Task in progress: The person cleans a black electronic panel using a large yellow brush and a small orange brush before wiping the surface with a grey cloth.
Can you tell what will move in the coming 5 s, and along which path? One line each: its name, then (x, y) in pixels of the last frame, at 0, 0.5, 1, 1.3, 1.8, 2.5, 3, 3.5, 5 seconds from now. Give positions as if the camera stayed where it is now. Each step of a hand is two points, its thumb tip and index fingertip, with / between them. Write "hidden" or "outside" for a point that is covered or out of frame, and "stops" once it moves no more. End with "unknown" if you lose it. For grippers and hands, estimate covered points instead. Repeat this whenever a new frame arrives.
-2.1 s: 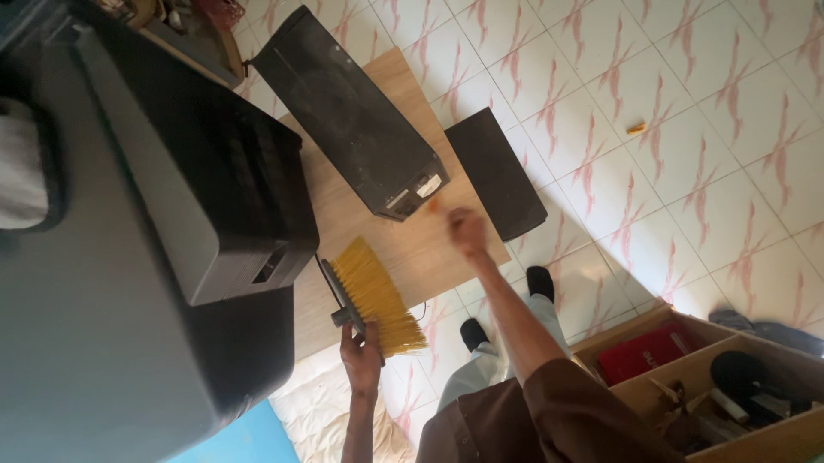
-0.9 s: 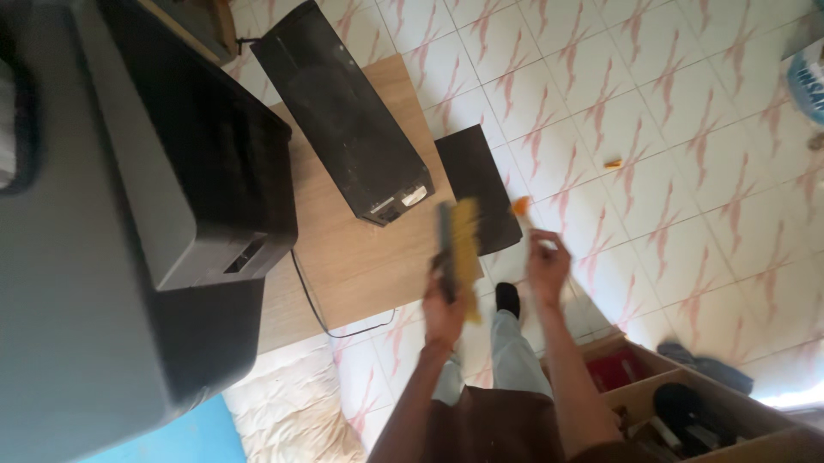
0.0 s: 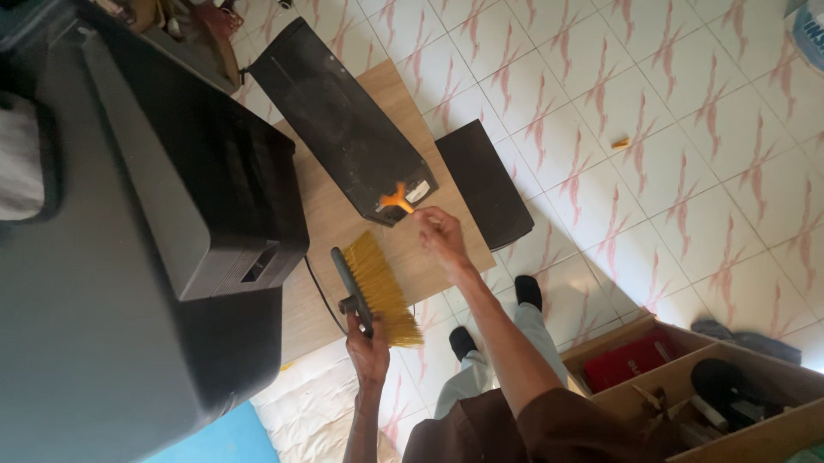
large yellow brush: (371, 291) (367, 295) (361, 295) (360, 295) (364, 294) (364, 295) (361, 292) (360, 290) (354, 295)
small orange brush: (402, 201) (419, 203) (423, 202) (387, 211) (399, 207) (413, 189) (390, 203) (389, 207) (390, 229)
left hand: (377, 317)/(357, 301) (371, 321)/(354, 306) (364, 321)/(348, 306) (363, 322)/(348, 307) (365, 321)/(354, 307) (365, 321)/(352, 306) (359, 317)/(349, 303) (357, 315)/(347, 302) (351, 320)/(339, 306)
right hand: (424, 226)/(420, 220) (429, 218)/(425, 220) (428, 215)/(426, 215) (409, 222)/(407, 221) (419, 217)/(418, 218) (418, 204)/(417, 206) (404, 212)/(391, 218) (399, 217)/(401, 218) (395, 237)/(392, 236)

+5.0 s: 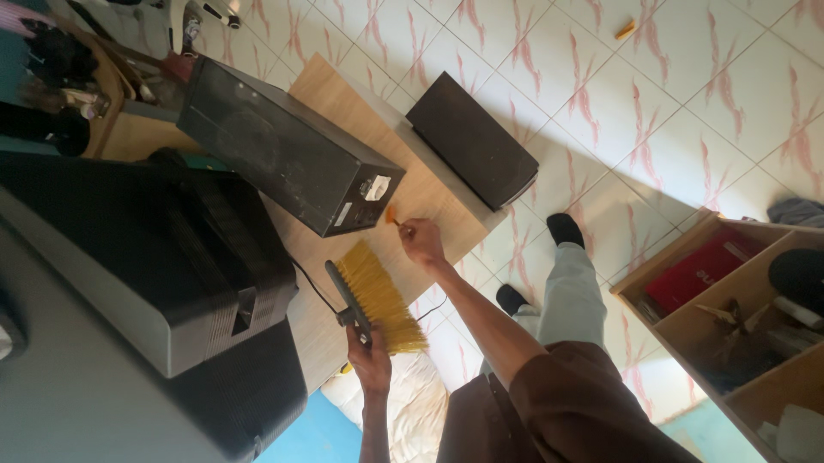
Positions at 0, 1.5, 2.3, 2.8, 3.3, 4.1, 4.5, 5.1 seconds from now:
large yellow brush: (371, 298) (369, 307) (371, 337) (358, 365) (339, 312) (310, 240) (295, 245) (268, 252)
small orange brush: (394, 220) (386, 220) (346, 222) (318, 222) (300, 153) (400, 113) (401, 107) (299, 168)
left hand: (373, 325)/(359, 312) (373, 333)/(358, 321) (379, 366)/(362, 352) (371, 392)/(358, 378) (354, 336)/(335, 327) (338, 218)/(332, 236) (339, 238)/(329, 259) (302, 245)/(286, 277)
right hand: (401, 227)/(398, 227) (396, 236)/(390, 234) (382, 243)/(374, 244) (356, 244)/(352, 246) (338, 169)/(337, 173) (422, 108)/(426, 124) (422, 103)/(428, 119) (361, 193)/(322, 190)

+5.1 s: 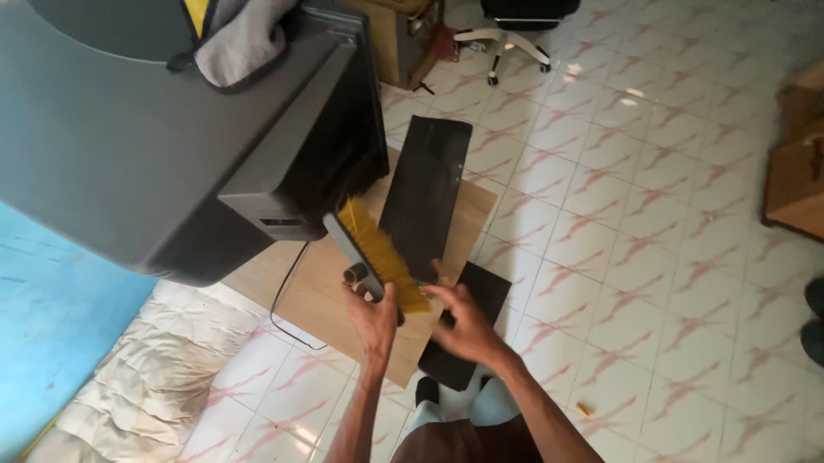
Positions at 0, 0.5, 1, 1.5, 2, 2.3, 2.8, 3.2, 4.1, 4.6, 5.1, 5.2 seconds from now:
large yellow brush: (373, 260) (388, 236) (425, 188) (393, 203) (391, 207) (391, 205) (391, 205) (380, 212) (418, 251) (430, 266) (430, 255) (418, 258)
small orange brush: (439, 270) (434, 215) (430, 166) (426, 121) (408, 133) (430, 140) (437, 135) (445, 173) (438, 166) (436, 182) (432, 126) (443, 124)
left hand: (388, 287)/(358, 275) (419, 250)/(387, 256) (455, 192)/(426, 202) (414, 212)/(393, 221) (408, 220)/(389, 228) (407, 218)/(386, 225) (407, 219)/(387, 226) (395, 228)/(378, 237) (446, 259)/(425, 274) (460, 275)/(441, 289) (458, 261)/(439, 279) (449, 256)/(432, 277)
right hand: (436, 319)/(429, 290) (426, 285)/(418, 254) (471, 225)/(460, 175) (441, 122)/(438, 123) (419, 132)/(416, 133) (445, 138)/(443, 139) (450, 133)/(448, 134) (459, 179)/(457, 178) (446, 172)/(443, 170) (443, 182)/(440, 184) (439, 122)/(433, 125) (446, 123)/(440, 125)

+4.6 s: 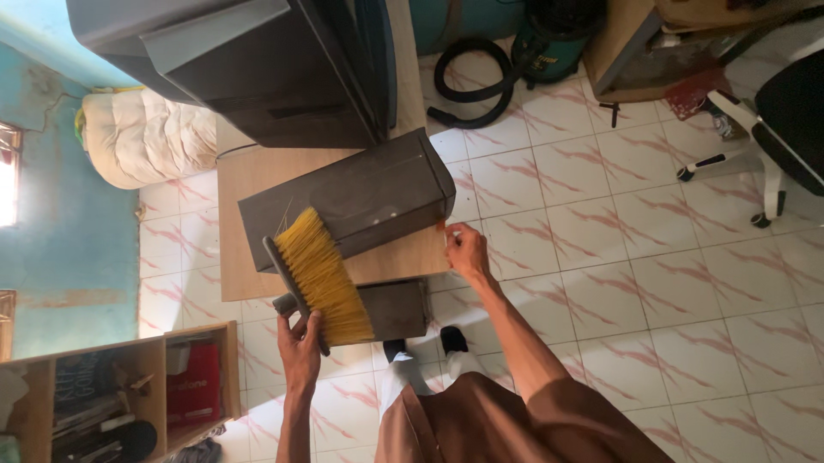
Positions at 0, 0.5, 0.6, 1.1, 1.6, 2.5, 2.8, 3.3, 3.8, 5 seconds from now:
large yellow brush: (314, 279) (303, 275) (279, 267) (449, 199) (489, 220) (484, 183) (451, 210) (362, 265) (402, 243) (341, 264)
small orange brush: (444, 228) (451, 188) (467, 197) (504, 260) hidden hidden hidden hidden hidden hidden
long black electronic unit: (349, 202) (349, 202) (349, 202) (349, 202) (349, 202) (364, 211) (331, 223) (257, 238) (258, 212) (251, 240)
left hand: (315, 313)/(301, 302) (307, 305)/(286, 297) (299, 294)/(271, 290) (461, 243)/(435, 221) (467, 271)/(451, 232) (333, 265)/(313, 186) (286, 276)/(278, 192) (202, 263)/(214, 198) (318, 247)/(303, 208) (298, 237)/(218, 229)
right hand: (448, 235)/(447, 232) (458, 192)/(455, 188) (469, 200)/(467, 194) (533, 229)/(520, 247) (487, 234)/(493, 236) (479, 197)/(487, 202) (442, 226)/(454, 224) (362, 277)/(379, 277) (407, 241)/(418, 244) (357, 284)/(361, 263)

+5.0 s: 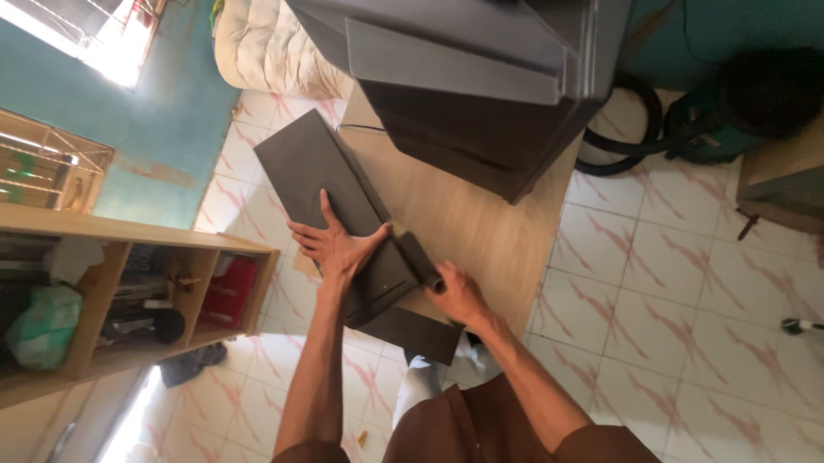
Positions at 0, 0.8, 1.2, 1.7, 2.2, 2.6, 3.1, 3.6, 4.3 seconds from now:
large yellow brush: (415, 261) (389, 284) (393, 261) (396, 238) (364, 193) (323, 141) (338, 260) (493, 240) (510, 218)
small orange brush: hidden hidden hidden hidden hidden hidden hidden (536, 276) (555, 176)
long black electronic unit: (337, 212) (317, 209) (331, 209) (332, 212) (331, 213) (324, 222) (348, 216) (351, 206) (352, 205)
left hand: (384, 225)/(310, 192) (366, 242)/(309, 189) (370, 252)/(321, 193) (341, 228)/(324, 198) (339, 227)/(318, 198) (335, 230)/(311, 202) (337, 233)/(309, 201) (332, 233)/(317, 215) (330, 236)/(318, 219)
right hand: (425, 288)/(434, 266) (393, 302)/(403, 285) (400, 259)/(417, 245) (408, 234)/(415, 235) (375, 201)/(382, 201) (352, 173)/(359, 144) (422, 273)/(402, 254) (512, 236)/(528, 228) (551, 185)/(552, 179)

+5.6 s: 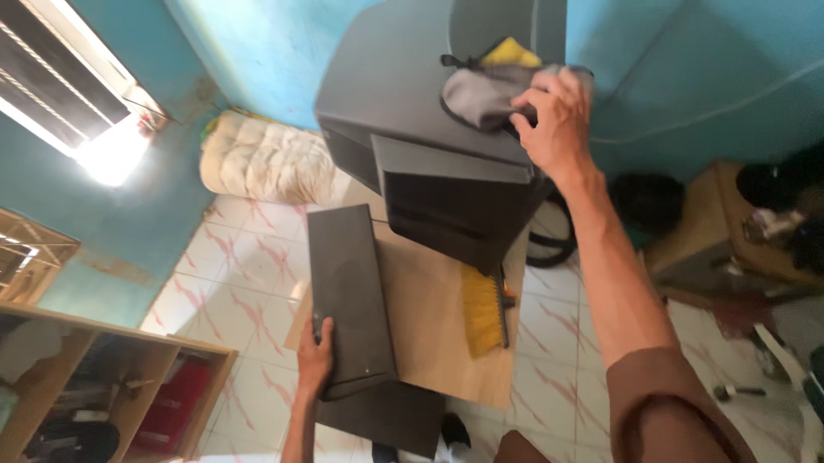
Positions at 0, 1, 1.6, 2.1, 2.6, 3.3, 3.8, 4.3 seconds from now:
grey and yellow cloth: (502, 90) (292, 370) (284, 374) (322, 334) (322, 333) (336, 319) (328, 220) (334, 233)
left hand: (327, 321)/(311, 309) (228, 309)/(259, 302) (246, 340)/(245, 325) (278, 328)/(270, 322) (273, 332)/(264, 315) (347, 363)/(336, 329) (343, 249)/(332, 223) (345, 268)/(334, 239)
right hand: (511, 114)/(521, 90) (350, 330)/(359, 309) (331, 292)/(339, 293) (334, 342)/(328, 307) (401, 296)/(409, 295) (354, 363)/(344, 328) (349, 250)/(343, 221) (351, 264)/(350, 232)

